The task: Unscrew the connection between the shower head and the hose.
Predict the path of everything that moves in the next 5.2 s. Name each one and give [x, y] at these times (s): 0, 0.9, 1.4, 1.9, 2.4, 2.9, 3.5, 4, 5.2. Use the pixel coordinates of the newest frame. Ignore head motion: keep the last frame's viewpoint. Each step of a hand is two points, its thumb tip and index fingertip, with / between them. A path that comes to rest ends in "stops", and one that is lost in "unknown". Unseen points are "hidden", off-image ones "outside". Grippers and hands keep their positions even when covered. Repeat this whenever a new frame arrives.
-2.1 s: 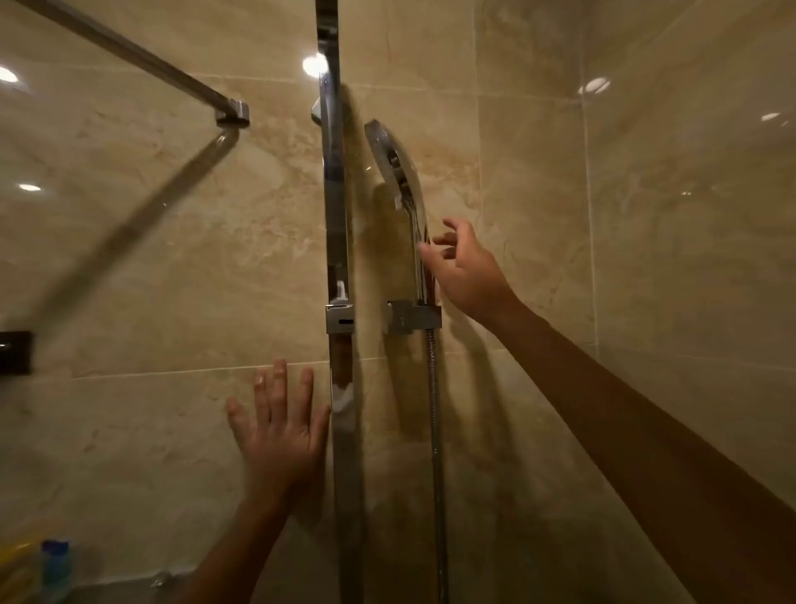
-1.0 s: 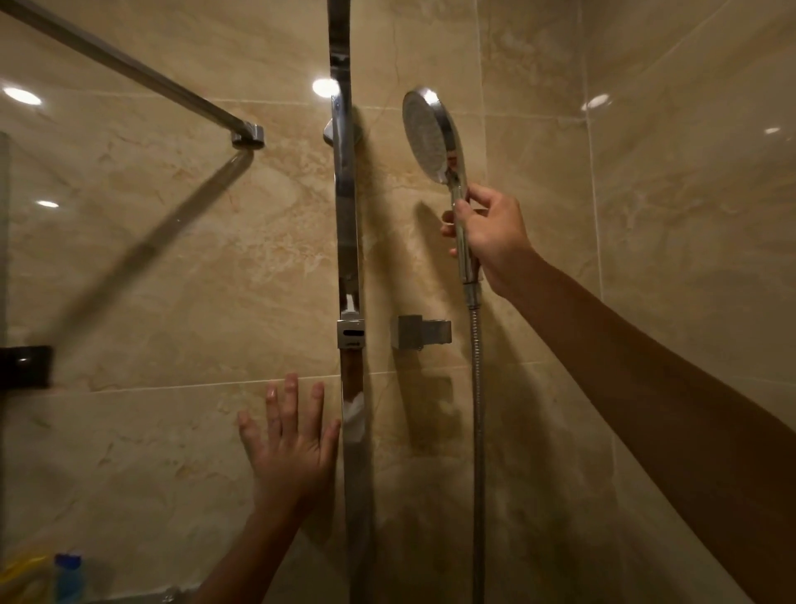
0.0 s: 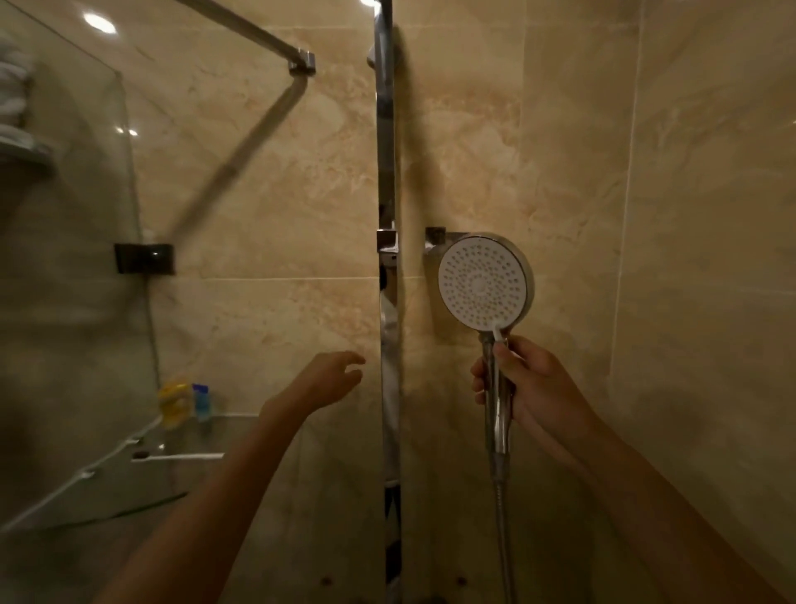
chrome handheld shower head: [490, 321] [343, 426] [307, 456] [306, 455] [323, 443] [298, 453] [286, 471] [305, 473] [296, 459]
flexible metal shower hose: [504, 536] outside outside outside outside outside outside outside outside
left hand: [358, 370]/[362, 359] [336, 516]/[363, 525] [323, 523]/[331, 534] [324, 519]/[329, 525] [315, 518]/[358, 499] [331, 526]/[349, 483] [345, 543]/[328, 505] [318, 577]/[344, 507] [338, 526]/[344, 513]
right hand: [493, 346]/[477, 350] [356, 446]/[342, 436] outside outside outside outside outside outside outside

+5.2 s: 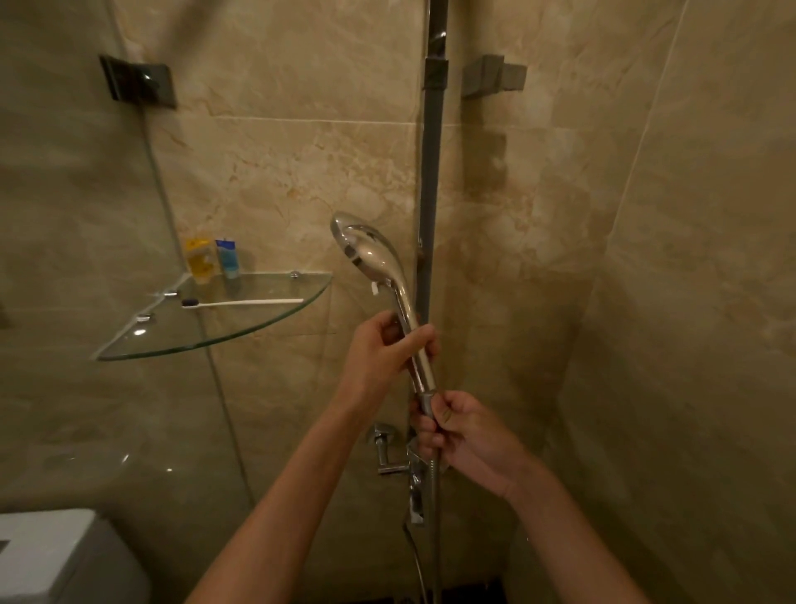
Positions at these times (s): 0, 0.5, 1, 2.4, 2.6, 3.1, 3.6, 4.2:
chrome handheld shower head: [391, 276] [405, 272] [412, 281] [393, 273] [401, 275] [403, 273] [418, 265] [404, 276]
flexible metal shower hose: [435, 504] [444, 503] [446, 501] [447, 485] [448, 487] [428, 485] [433, 488] [442, 497]
left hand: [429, 329]/[425, 325] [428, 335]/[438, 329] [442, 337]/[443, 322] [429, 329]/[429, 315] [432, 339]/[431, 320] [441, 323]/[423, 311] [423, 319]/[439, 306] [443, 309]/[420, 302]
right hand: [422, 401]/[410, 408] [436, 404]/[423, 411] [438, 405]/[428, 410] [432, 397]/[424, 397] [435, 396]/[425, 401] [416, 398]/[412, 405] [428, 397]/[416, 406] [425, 401]/[412, 413]

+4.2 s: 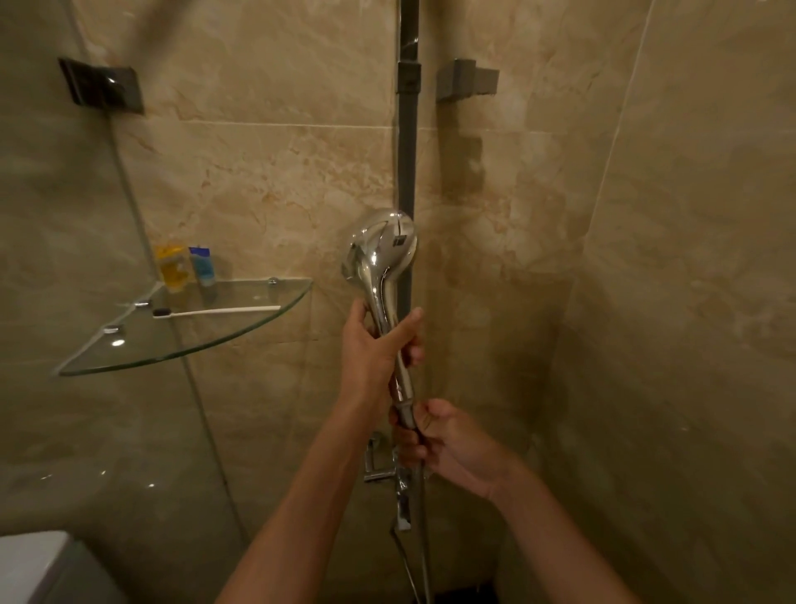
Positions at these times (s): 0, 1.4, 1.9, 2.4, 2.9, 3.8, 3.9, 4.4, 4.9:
chrome handheld shower head: [379, 280] [359, 280] [385, 276] [392, 280] [398, 266] [382, 271] [386, 266] [396, 261] [392, 248]
flexible metal shower hose: [422, 504] [433, 503] [426, 502] [424, 501] [431, 494] [425, 486] [426, 486] [435, 490] [466, 451]
left hand: [420, 313]/[397, 306] [406, 309]/[397, 306] [393, 319]/[404, 305] [420, 318]/[410, 305] [411, 312]/[424, 303] [418, 297]/[402, 281] [413, 295]/[410, 276] [415, 304]/[411, 263] [409, 289]/[404, 252]
right hand: [404, 407]/[391, 420] [420, 399]/[402, 413] [413, 401]/[398, 418] [408, 406]/[394, 420] [418, 401]/[402, 413] [409, 392]/[398, 402] [415, 390]/[404, 391] [414, 415]/[415, 408] [468, 351]/[460, 344]

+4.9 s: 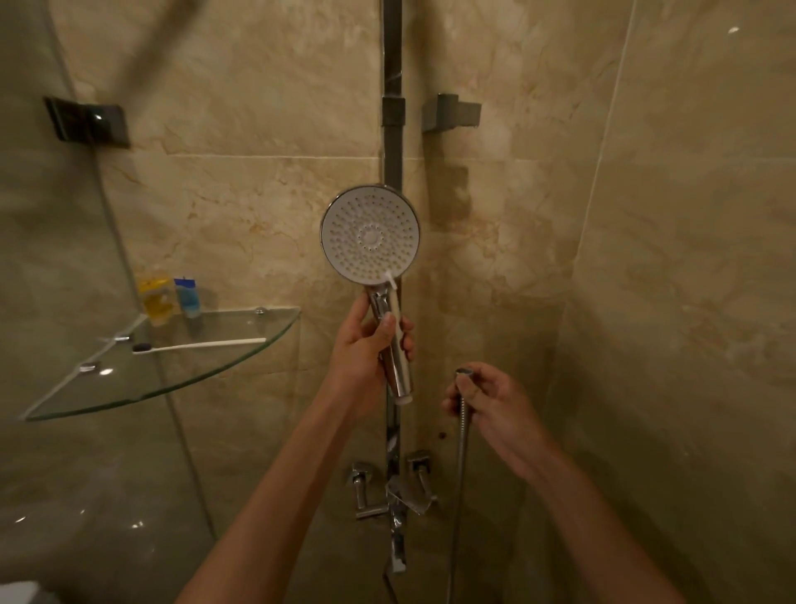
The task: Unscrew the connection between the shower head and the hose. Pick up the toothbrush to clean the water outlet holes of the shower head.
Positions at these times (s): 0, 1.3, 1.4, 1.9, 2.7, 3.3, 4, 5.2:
chrome handheld shower head: [378, 279] [348, 172] [348, 172] [339, 200] [305, 254] [202, 359] [105, 405] [361, 487]
flexible metal shower hose: [459, 488] [470, 259] [466, 260] [460, 272] [460, 293] [454, 369] stops
white toothbrush with dark bristles: [200, 344] [200, 344] [200, 344] [200, 344] [200, 344] [197, 344] [192, 345] [455, 483]
left hand: [396, 321]/[390, 283] [361, 210]/[364, 172] [362, 210]/[365, 173] [356, 234]/[359, 203] [319, 286]/[325, 257] [217, 397]/[226, 397] [126, 441]/[138, 437] [362, 532]/[370, 533]
right hand: [459, 382]/[450, 375] [480, 55]/[474, 74] [468, 58]/[464, 78] [471, 86]/[467, 87] [472, 131]/[478, 116] [313, 298]/[309, 295] [211, 343]/[215, 344] [457, 488]/[447, 494]

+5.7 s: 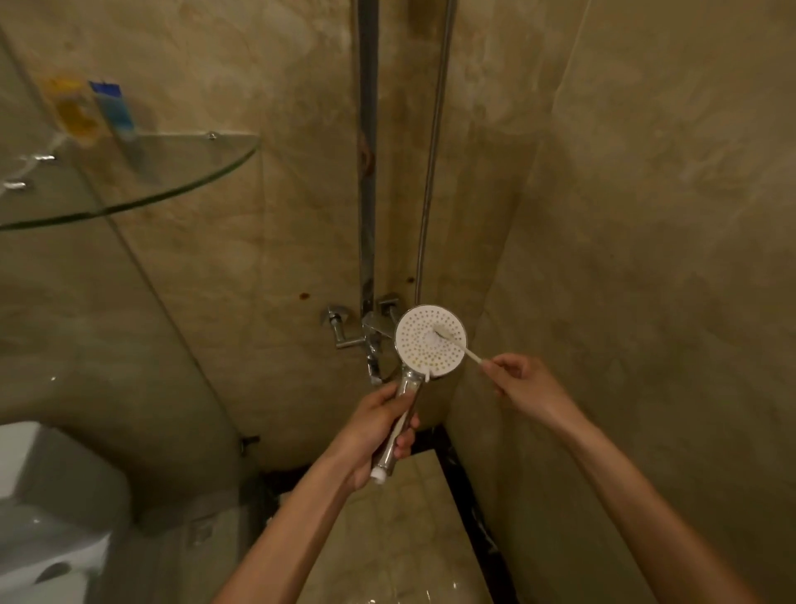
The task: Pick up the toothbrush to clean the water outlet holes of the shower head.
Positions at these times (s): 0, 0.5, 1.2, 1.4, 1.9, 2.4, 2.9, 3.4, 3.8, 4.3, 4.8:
chrome handheld shower head: [418, 371] [439, 402] [444, 416] [447, 421] [448, 426] [444, 423] [451, 425] [451, 431] [448, 431] [446, 425] [442, 417]
white toothbrush with dark bristles: [474, 357] [488, 386] [471, 417] [482, 390] [488, 384] [475, 406] [467, 420] [488, 397] [486, 395] [485, 383] [478, 403]
left hand: [413, 395]/[420, 400] [438, 418]/[440, 432] [441, 432]/[440, 445] [442, 439]/[444, 448] [441, 442]/[443, 451] [438, 440]/[441, 451] [447, 442]/[451, 451] [446, 447]/[445, 459] [443, 448]/[443, 459] [441, 441]/[442, 453] [438, 434]/[436, 448]
right hand: [482, 359]/[479, 377] [494, 382]/[499, 412] [474, 413]/[486, 444] [487, 390]/[490, 419] [491, 384]/[497, 415] [477, 404]/[486, 436] [472, 416]/[493, 447] [491, 395]/[504, 428] [490, 393]/[503, 425] [495, 384]/[492, 408] [483, 403]/[493, 433]

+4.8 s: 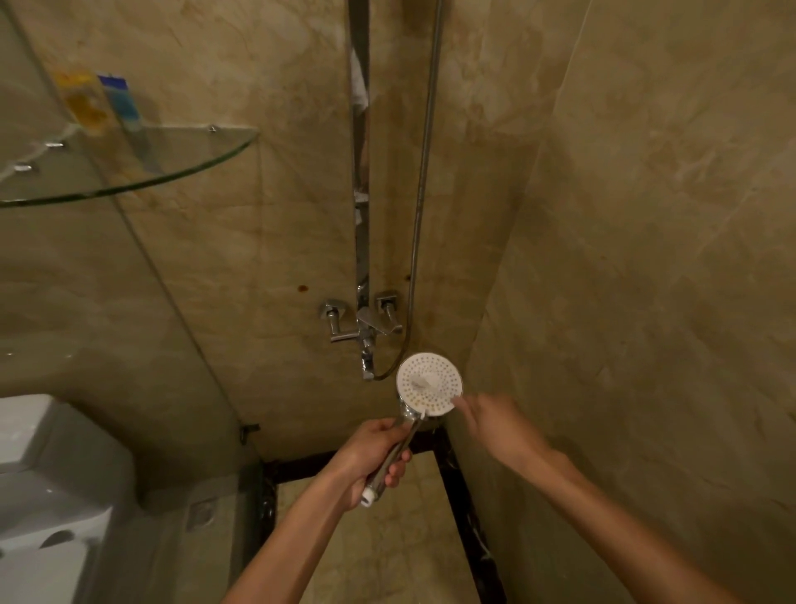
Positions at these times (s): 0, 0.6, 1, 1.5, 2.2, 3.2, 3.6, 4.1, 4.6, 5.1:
chrome handheld shower head: [415, 410] [414, 411] [417, 415] [418, 417] [426, 418] [423, 423] [425, 426] [420, 426] stops
white toothbrush with dark bristles: [453, 399] [450, 413] [461, 411] [460, 414] [478, 387] [463, 391] [471, 383] [462, 389] [463, 406] [463, 405]
left hand: [411, 426]/[407, 439] [407, 426]/[405, 441] [408, 431]/[409, 440] [411, 431]/[412, 442] [419, 432]/[422, 441] [416, 437]/[420, 446] [416, 440]/[421, 450] [414, 441]/[415, 447] [407, 445]/[410, 455] [410, 440]/[415, 444]
right hand: [457, 399]/[466, 429] [456, 410]/[468, 440] [469, 410]/[476, 439] [466, 412]/[476, 442] [489, 390]/[485, 418] [466, 389]/[472, 421] [481, 387]/[480, 409] [469, 393]/[471, 411] [469, 406]/[469, 419] [467, 404]/[476, 436]

